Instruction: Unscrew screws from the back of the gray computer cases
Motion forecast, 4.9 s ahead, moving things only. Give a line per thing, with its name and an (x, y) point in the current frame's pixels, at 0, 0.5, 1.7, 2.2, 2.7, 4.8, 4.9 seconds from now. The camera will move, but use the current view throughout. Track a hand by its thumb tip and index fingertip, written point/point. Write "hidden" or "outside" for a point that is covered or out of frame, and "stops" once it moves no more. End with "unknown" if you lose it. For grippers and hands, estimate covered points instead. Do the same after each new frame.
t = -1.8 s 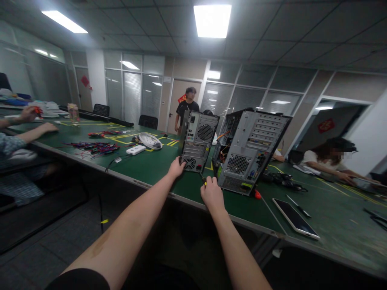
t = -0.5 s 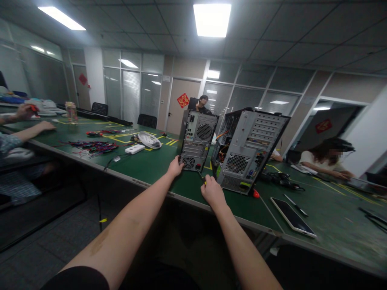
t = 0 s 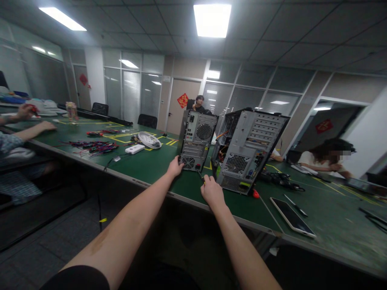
black and yellow screwdriver: (203, 180) (203, 179) (202, 179) (203, 179) (204, 170) (193, 167) (194, 168)
right hand: (204, 184)/(204, 178) (204, 184)/(204, 179) (204, 185)/(202, 178) (205, 184)/(204, 178) (206, 178)/(207, 174) (195, 172)/(199, 169) unknown

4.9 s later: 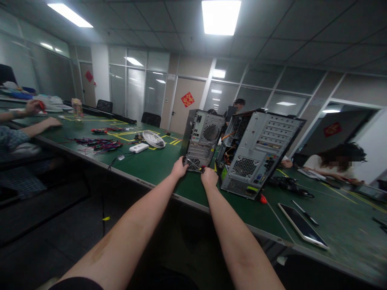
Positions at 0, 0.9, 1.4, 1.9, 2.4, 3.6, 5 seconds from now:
black and yellow screwdriver: (199, 169) (211, 180) (210, 183) (210, 183) (209, 182) (207, 180) (207, 180)

